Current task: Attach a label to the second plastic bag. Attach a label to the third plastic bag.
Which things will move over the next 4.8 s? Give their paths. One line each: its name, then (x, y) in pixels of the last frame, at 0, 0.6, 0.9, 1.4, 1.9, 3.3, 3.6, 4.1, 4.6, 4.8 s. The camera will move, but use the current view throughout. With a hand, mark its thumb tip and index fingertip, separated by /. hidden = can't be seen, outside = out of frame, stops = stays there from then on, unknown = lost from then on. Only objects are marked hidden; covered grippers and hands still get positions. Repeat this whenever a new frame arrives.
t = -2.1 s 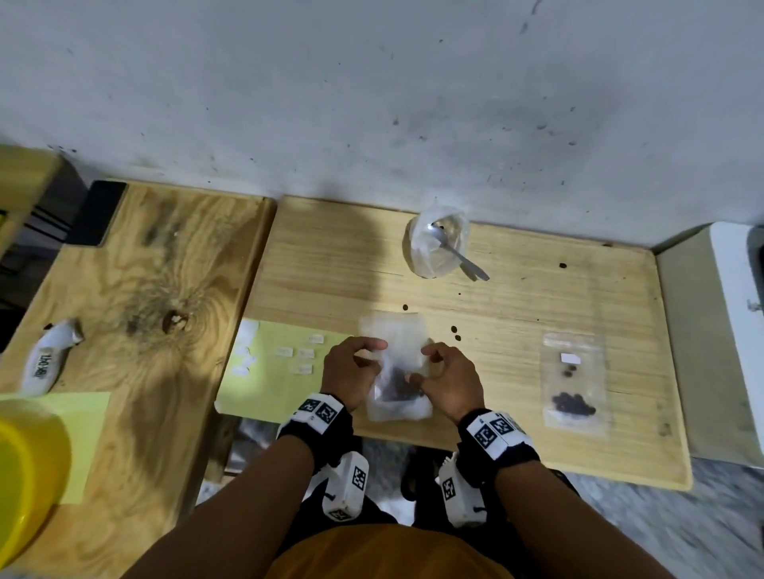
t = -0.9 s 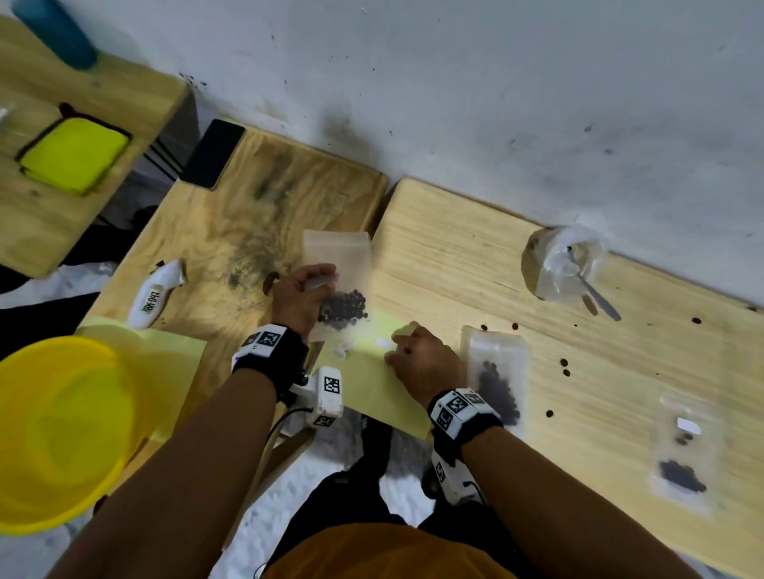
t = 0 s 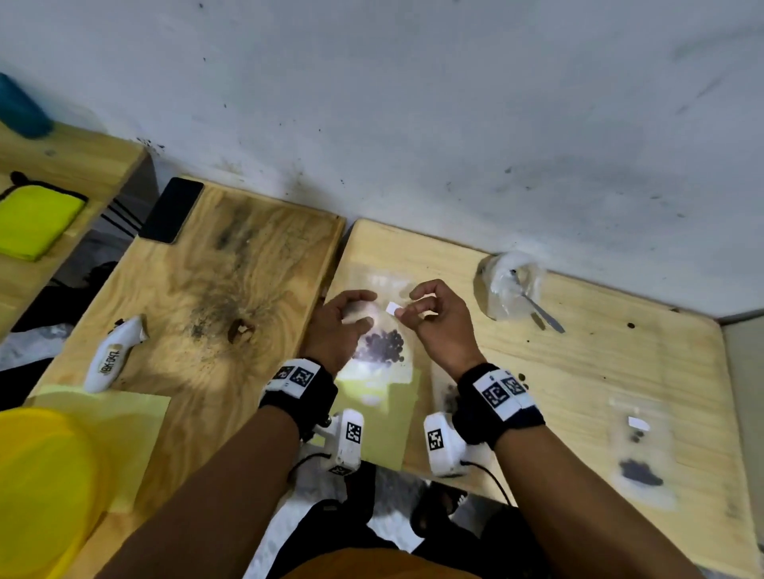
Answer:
clear plastic bag of black granules: (382, 331) (484, 332) (499, 342) (508, 329) (562, 378) (646, 451) stops
clear plastic bag of black granules: (448, 394) (448, 394) (448, 394) (448, 394) hidden (457, 410) (458, 408) (432, 378) (329, 310) (328, 308)
small white label: (393, 308) (490, 305) (509, 315) (516, 303) (577, 354) (651, 425) stops
left hand: (368, 325)/(374, 300) (486, 308)/(486, 295) (500, 318)/(505, 301) (499, 322)/(503, 296) (557, 382)/(560, 361) (447, 409)/(446, 397) (448, 408)/(448, 398) (426, 382)/(432, 369) (325, 318)/(324, 306) (321, 315)/(320, 302)
right hand: (397, 313)/(411, 301) (495, 304)/(533, 293) (515, 320)/(548, 312) (531, 343)/(539, 337) (591, 394)/(592, 380) (470, 427)/(494, 387) (479, 426)/(496, 390) (465, 379)/(463, 372) (392, 380)/(393, 362) (387, 376)/(386, 363)

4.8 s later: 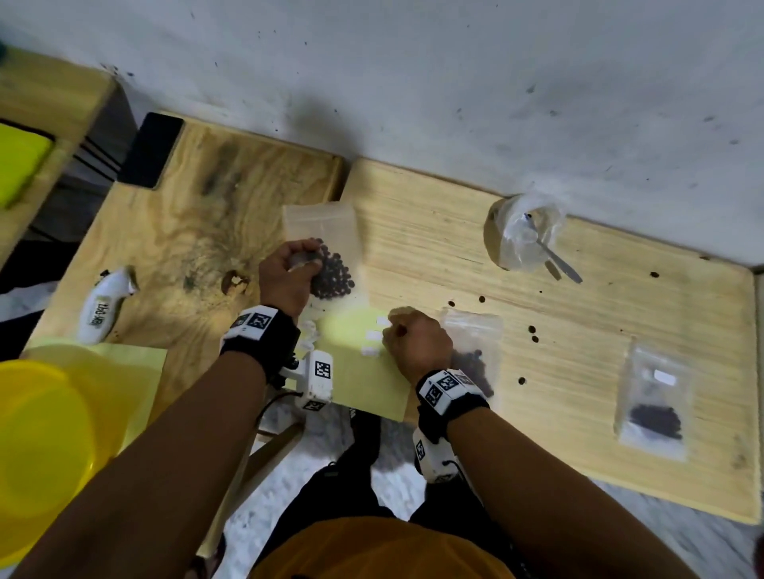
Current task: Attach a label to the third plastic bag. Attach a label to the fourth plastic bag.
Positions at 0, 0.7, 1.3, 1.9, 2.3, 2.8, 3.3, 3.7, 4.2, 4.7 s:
clear plastic bag of black granules: (326, 257) (420, 250) (560, 270) (559, 278) (552, 279) (559, 281) (627, 335) (659, 401) stops
clear plastic bag of black granules: (474, 358) (474, 358) (474, 358) (474, 358) (474, 358) (474, 358) (474, 358) (474, 358) (474, 358) (478, 373)
small white label: (383, 321) (452, 249) (553, 235) (558, 238) (553, 238) (562, 247) (636, 307) (673, 380) stops
left hand: (318, 264)/(316, 250) (406, 244)/(408, 218) (544, 247)/(565, 218) (557, 238)/(568, 226) (551, 238)/(561, 224) (555, 248)/(563, 233) (599, 333)/(609, 314) (645, 402)/(639, 377) (585, 364)/(593, 356) (456, 355)/(449, 340)
right hand: (390, 328)/(388, 315) (465, 255)/(463, 258) (571, 233)/(573, 238) (570, 244)/(594, 240) (562, 245)/(588, 238) (575, 259)/(599, 252) (643, 355)/(657, 337) (684, 420)/(688, 402) (608, 392)/(612, 390) (487, 376)/(493, 347)

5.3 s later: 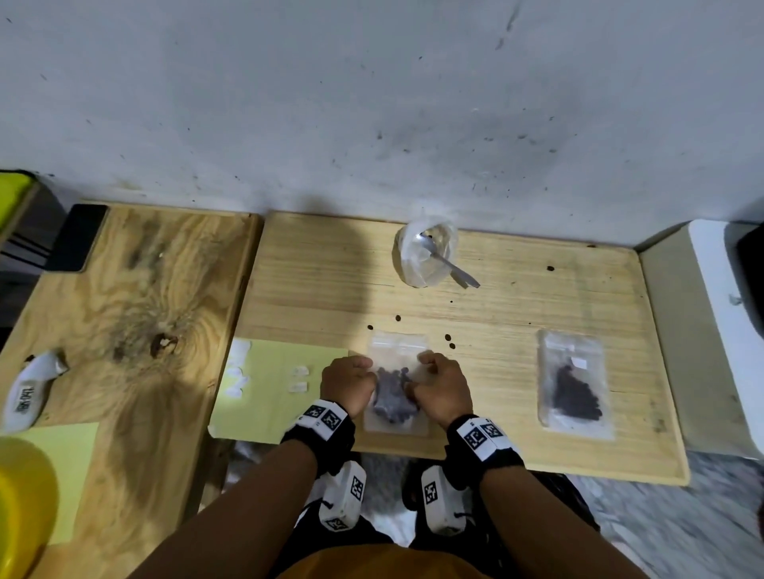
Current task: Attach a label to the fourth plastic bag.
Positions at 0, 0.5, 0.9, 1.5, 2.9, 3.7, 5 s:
clear plastic bag of black granules: (395, 386) (392, 378) (324, 349) (238, 333) (386, 313) (397, 312) (521, 355)
small white label: (301, 371) (301, 371) (301, 378) (302, 388) (390, 290) (401, 288) (522, 333)
left hand: (370, 373)/(372, 365) (386, 370)/(390, 353) (321, 336)/(322, 313) (234, 328)/(228, 306) (373, 303)/(383, 277) (389, 296)/(390, 269) (503, 359)/(505, 347)
right hand: (408, 384)/(416, 360) (405, 380)/(411, 356) (347, 361)/(351, 337) (297, 384)/(307, 375) (396, 289)/(398, 289) (407, 291)/(423, 279) (539, 378)/(544, 365)

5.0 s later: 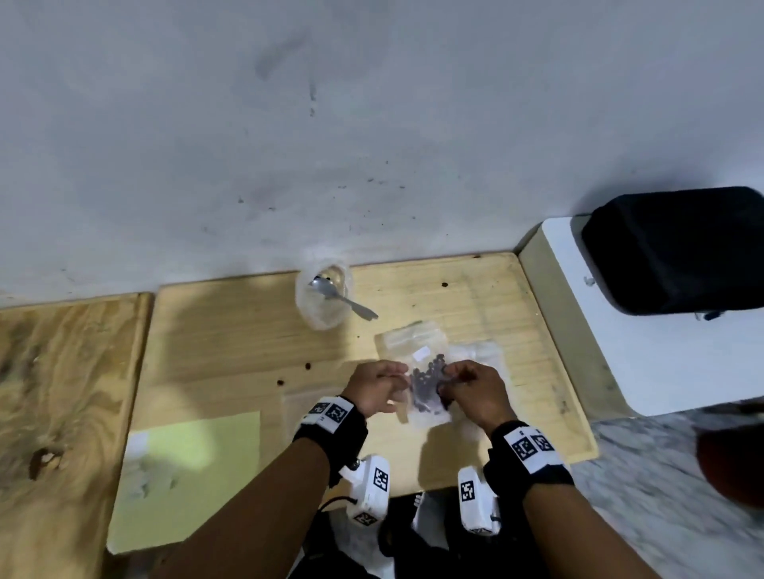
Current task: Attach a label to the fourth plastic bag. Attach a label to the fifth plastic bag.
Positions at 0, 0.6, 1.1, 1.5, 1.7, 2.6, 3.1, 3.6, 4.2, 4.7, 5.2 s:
clear plastic bag of black granules: (424, 375) (479, 386) (486, 387) stops
clear plastic bag of black granules: (298, 412) (298, 412) (298, 412) (310, 441) (310, 438) (39, 440) (20, 453) (68, 427) (235, 352) (273, 350) (265, 358)
small white label: (421, 353) (480, 363) stops
small white label: (171, 482) (171, 482) (171, 482) (171, 482) (171, 482) (171, 482) (176, 450) (182, 416) (281, 328) (302, 320) (299, 329)
left hand: (404, 384)/(405, 371) (459, 390)/(458, 377) (301, 409)/(302, 404) (301, 438)/(298, 430) (295, 447)/(306, 429) (63, 442)/(51, 430) (58, 452)/(40, 436) (110, 426)/(99, 408) (255, 343)/(257, 324) (293, 344)/(293, 314) (291, 337)/(283, 323)
right hand: (442, 393)/(443, 380) (484, 395)/(489, 378) (346, 446)/(342, 424) (331, 448)/(329, 423) (334, 448)/(331, 422) (168, 490)/(175, 463) (160, 482)/(161, 486) (184, 415)/(179, 403) (284, 325)/(273, 326) (305, 315)/(317, 296) (305, 332)/(324, 311)

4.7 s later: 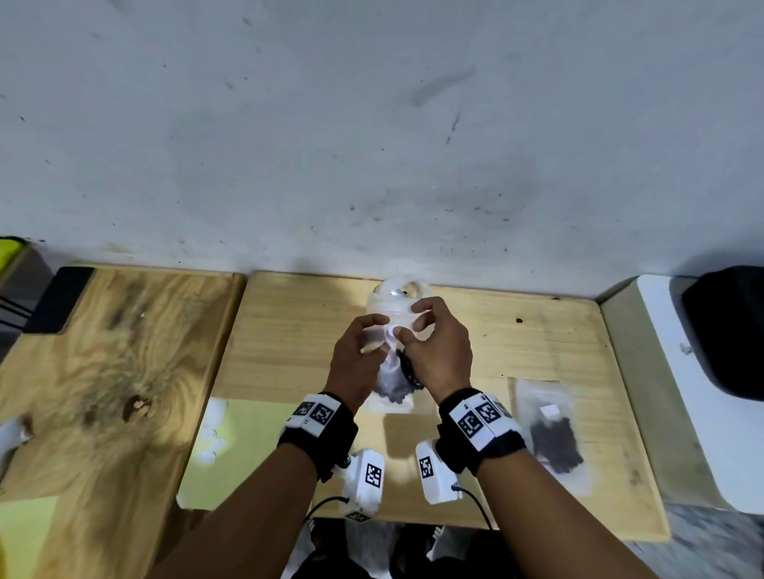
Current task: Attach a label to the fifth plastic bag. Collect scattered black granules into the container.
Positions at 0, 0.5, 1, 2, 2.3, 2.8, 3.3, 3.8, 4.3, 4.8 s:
clear plastic bag of black granules: (393, 358) (388, 364) (433, 367) (564, 422) (553, 405) stops
small white label: (393, 331) (387, 338) (425, 342) (525, 393) (552, 407) stops
metal spoon: (417, 315) (417, 315) (417, 315) (417, 315) (417, 315) (418, 311) (447, 305) (463, 342) stops
clear plastic container: (401, 293) (401, 293) (401, 293) (401, 293) (401, 293) (407, 305) (401, 304) (388, 304) (389, 293) (392, 294)
left hand: (382, 352)/(387, 324) (379, 345)/(376, 330) (422, 357)/(416, 335) (490, 410)/(491, 398) (400, 336)/(401, 327) (402, 325)/(405, 302) (407, 315)/(390, 295) (383, 307)/(367, 303) (399, 281)/(369, 294) (395, 288)/(369, 276)
right hand: (399, 327)/(413, 311) (394, 342)/(416, 326) (446, 385)/(447, 375) (542, 413)/(545, 399) (469, 352)/(475, 345) (437, 324)/(438, 329) (478, 319)/(470, 332) (470, 367)/(463, 362) (494, 331)/(493, 330) (519, 310)/(517, 321)

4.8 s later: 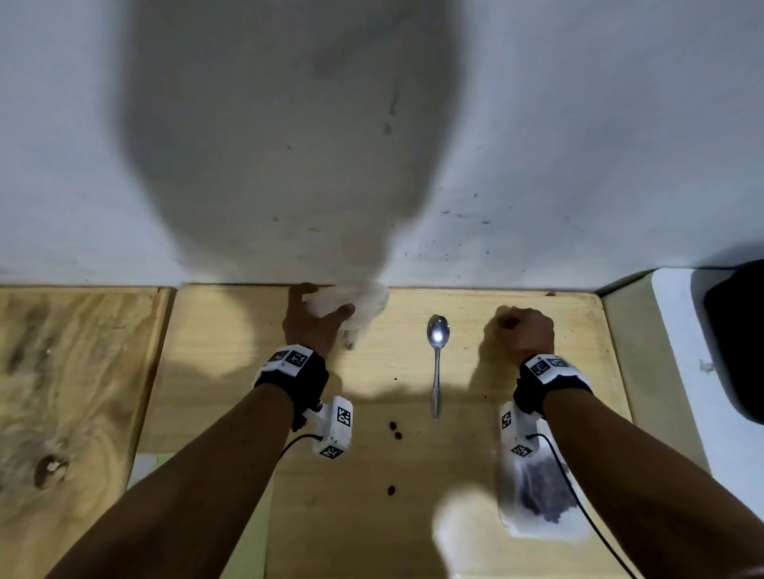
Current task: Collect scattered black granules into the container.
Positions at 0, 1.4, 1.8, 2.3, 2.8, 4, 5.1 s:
clear plastic container: (351, 308) (326, 358) (324, 367) (319, 369) (299, 383) (301, 400) (304, 381)
left hand: (350, 306)/(319, 290) (324, 386)/(322, 365) (308, 395)/(318, 371) (305, 396)/(313, 374) (288, 407)/(291, 386) (292, 416)/(288, 387) (294, 392)/(291, 370)
right hand: (506, 317)/(503, 328) (385, 434)/(397, 426) (378, 420)/(389, 423) (405, 430)/(409, 440) (393, 437)/(403, 440) (384, 493)/(391, 485) (397, 495)/(399, 480)

